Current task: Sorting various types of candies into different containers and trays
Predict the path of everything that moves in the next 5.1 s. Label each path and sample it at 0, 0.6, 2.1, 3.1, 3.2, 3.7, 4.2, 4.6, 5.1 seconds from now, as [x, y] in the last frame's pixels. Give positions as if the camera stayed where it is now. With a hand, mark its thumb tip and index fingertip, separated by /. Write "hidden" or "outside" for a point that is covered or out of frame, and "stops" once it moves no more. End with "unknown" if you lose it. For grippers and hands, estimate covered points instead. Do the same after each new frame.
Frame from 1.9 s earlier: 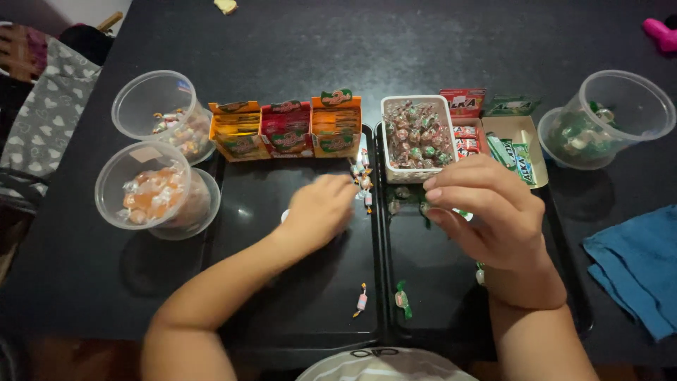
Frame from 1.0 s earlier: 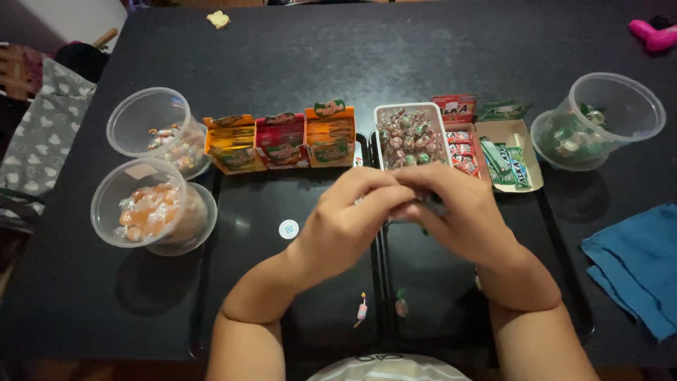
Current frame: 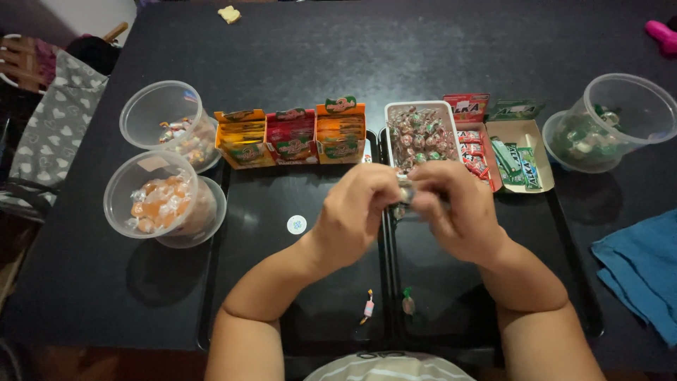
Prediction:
pale blue twist-wrapped candy: [405, 193] [419, 204] [149, 169] hidden hidden hidden hidden hidden hidden
pastel striped twist-wrapped candy: [356, 176] [356, 176] [356, 176] hidden hidden [419, 186] [417, 197] [406, 204] [394, 219]
left hand: [398, 188]/[400, 192] [422, 224]/[427, 226] [158, 170]/[147, 162] [361, 188]/[361, 184] [370, 183]/[367, 180] [399, 203]/[415, 197] [401, 197]/[404, 195] [399, 203]/[392, 207] [401, 203]/[401, 194]
right hand: [414, 195]/[412, 177] [426, 189]/[411, 198] [398, 224]/[393, 204] [420, 208]/[419, 194] [412, 205]/[410, 181] [422, 188]/[425, 177] [405, 204]/[406, 187] [417, 199]/[409, 196] [424, 224]/[403, 218]

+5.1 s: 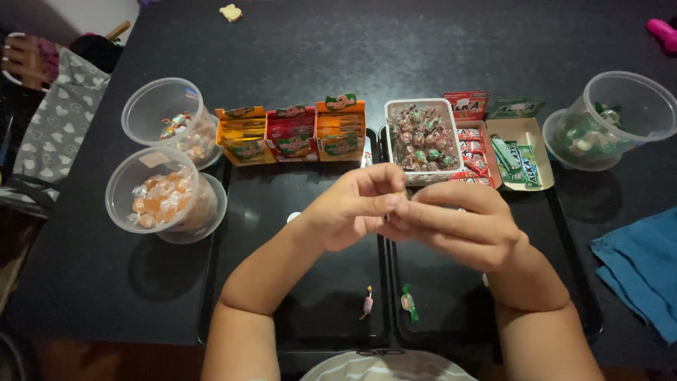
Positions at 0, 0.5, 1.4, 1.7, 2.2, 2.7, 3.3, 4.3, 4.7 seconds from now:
pastel striped twist-wrapped candy: [394, 215] [405, 193] hidden hidden hidden hidden hidden hidden hidden
blue and pink twist-wrapped candy: [367, 202] [367, 202] [367, 202] [367, 202] hidden hidden [407, 188] [401, 189] [391, 195]
left hand: [401, 199]/[401, 190] [395, 190]/[406, 179] [184, 102]/[185, 91] [205, 124]/[224, 102] [367, 206]/[370, 203] [399, 177]/[417, 180] [401, 187]/[403, 175] [394, 185]/[395, 177] [392, 175]/[409, 200]
right hand: [423, 219]/[402, 214] [425, 195]/[413, 200] [404, 193]/[411, 171] [408, 192]/[414, 171] [414, 195]/[418, 175] [409, 183]/[401, 164] [409, 196]/[413, 177] [414, 192]/[401, 190] [417, 198]/[399, 198]

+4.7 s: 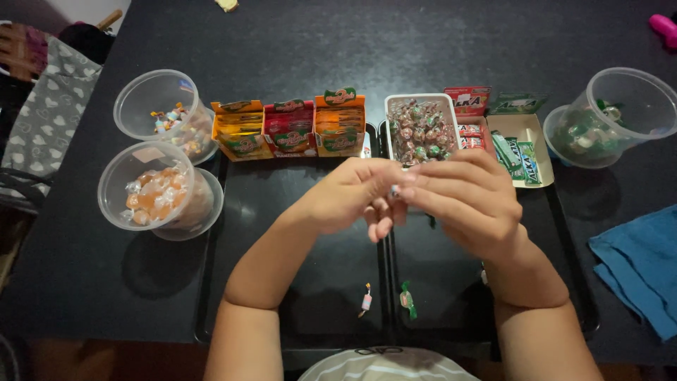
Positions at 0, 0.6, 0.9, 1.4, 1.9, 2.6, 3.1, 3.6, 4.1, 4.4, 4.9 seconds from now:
blue and pink twist-wrapped candy: [395, 192] [407, 172] [355, 129] hidden hidden hidden hidden hidden hidden hidden hidden
orange candy in clear wrapper: [365, 187] [365, 187] [365, 187] [365, 187] [385, 184] [413, 179] [406, 177] [410, 181] [415, 232] [401, 220] [393, 197]
left hand: [396, 170]/[413, 196] [403, 176]/[401, 180] [339, 126]/[344, 116] [212, 94]/[209, 81] [373, 189]/[371, 179] [417, 171]/[410, 161] [402, 181]/[400, 173] [400, 173]/[397, 172] [413, 235]/[410, 238] [401, 216]/[404, 224] [405, 199]/[412, 179]
right hand: [423, 195]/[404, 195] [408, 170]/[416, 169] [417, 164]/[430, 132] [415, 173]/[428, 135] [426, 184]/[436, 152] [408, 187]/[413, 170] [408, 186]/[405, 170] [403, 177]/[408, 177] [421, 220]/[427, 238] [415, 208]/[410, 222] [402, 196]/[400, 203]

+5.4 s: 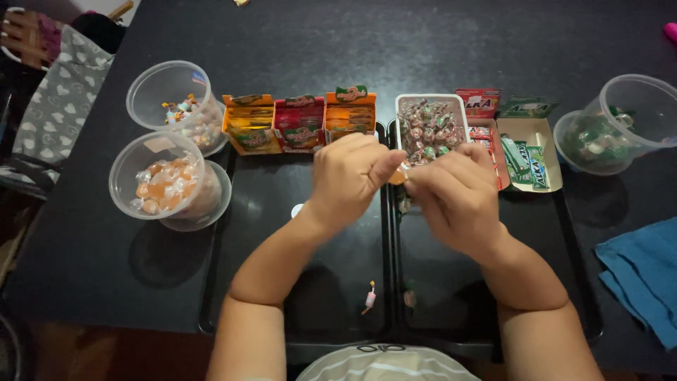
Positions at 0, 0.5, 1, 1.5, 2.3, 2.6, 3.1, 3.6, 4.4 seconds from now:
pastel candy with gold wrapper ends: [378, 153] [378, 153] [378, 153] [396, 156] [430, 162] [432, 173] [432, 181] [431, 166] [406, 176]
left hand: [402, 156]/[376, 173] [138, 164]/[119, 163] [364, 197]/[359, 173] [373, 169]/[372, 168] [414, 168]/[421, 147] [419, 194]/[417, 146] [422, 179]/[424, 191] [436, 197]/[446, 202] [411, 156]/[387, 176]
right hand: [408, 183]/[404, 179] [415, 190]/[416, 167] [450, 175]/[451, 159] [442, 174]/[444, 162] [440, 160]/[433, 141] [449, 177]/[442, 175] [433, 178]/[426, 175] [447, 176]/[441, 206] [413, 175]/[410, 175]

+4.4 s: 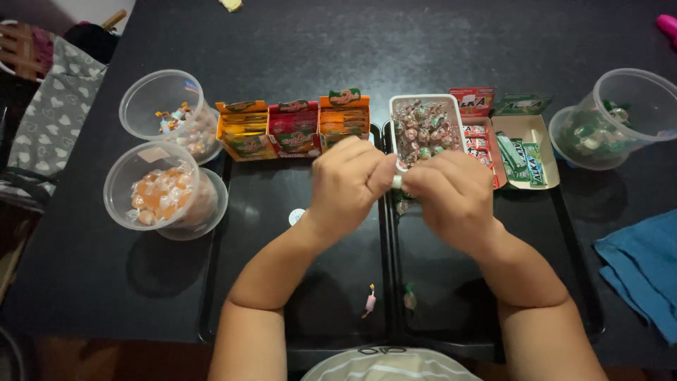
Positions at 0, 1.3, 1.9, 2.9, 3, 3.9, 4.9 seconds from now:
green-wrapped candy: [489, 270] [489, 270] [449, 265] [433, 209] [431, 202] [422, 148] [437, 178]
left hand: [401, 162]/[378, 182] [416, 255]/[410, 236] [431, 259]/[430, 256] [428, 227]/[422, 191] [428, 220]/[417, 183] [419, 153]/[422, 131] [420, 170]/[425, 168]
right hand: [404, 180]/[402, 180] [475, 212]/[470, 180] [442, 292]/[444, 281] [432, 222]/[423, 198] [426, 214]/[417, 194] [437, 241]/[412, 198] [434, 187]/[431, 167]

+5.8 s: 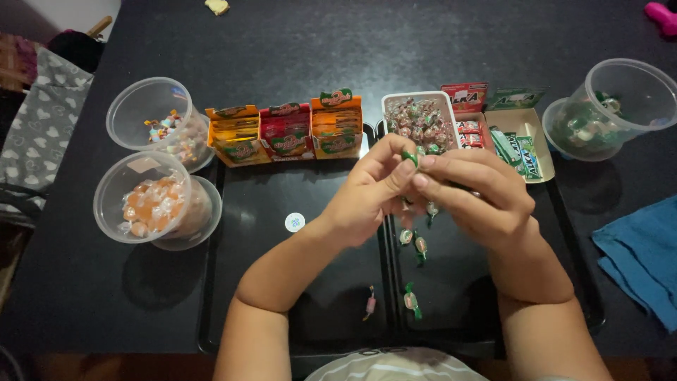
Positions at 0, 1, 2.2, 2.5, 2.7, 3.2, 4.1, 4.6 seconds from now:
green-wrapped candy: [415, 169] [435, 193] hidden hidden [647, 113] stops
green-wrapped candy: [421, 247] [421, 247] [443, 217] [446, 213] [425, 171] [430, 175] [427, 204] [418, 192]
left hand: [409, 164]/[414, 164] [416, 219]/[417, 221] [423, 232]/[431, 230] [442, 226]/[443, 206] [426, 178]/[420, 163] [424, 176]/[431, 167] [438, 205]/[445, 216] [428, 208]/[425, 179]
right hand: [426, 182]/[417, 185] [434, 196]/[427, 160] [638, 63]/[649, 51] [550, 111]/[555, 79] [439, 186]/[435, 146] [440, 180]/[432, 160] [444, 199]/[433, 192] [434, 190]/[411, 164]

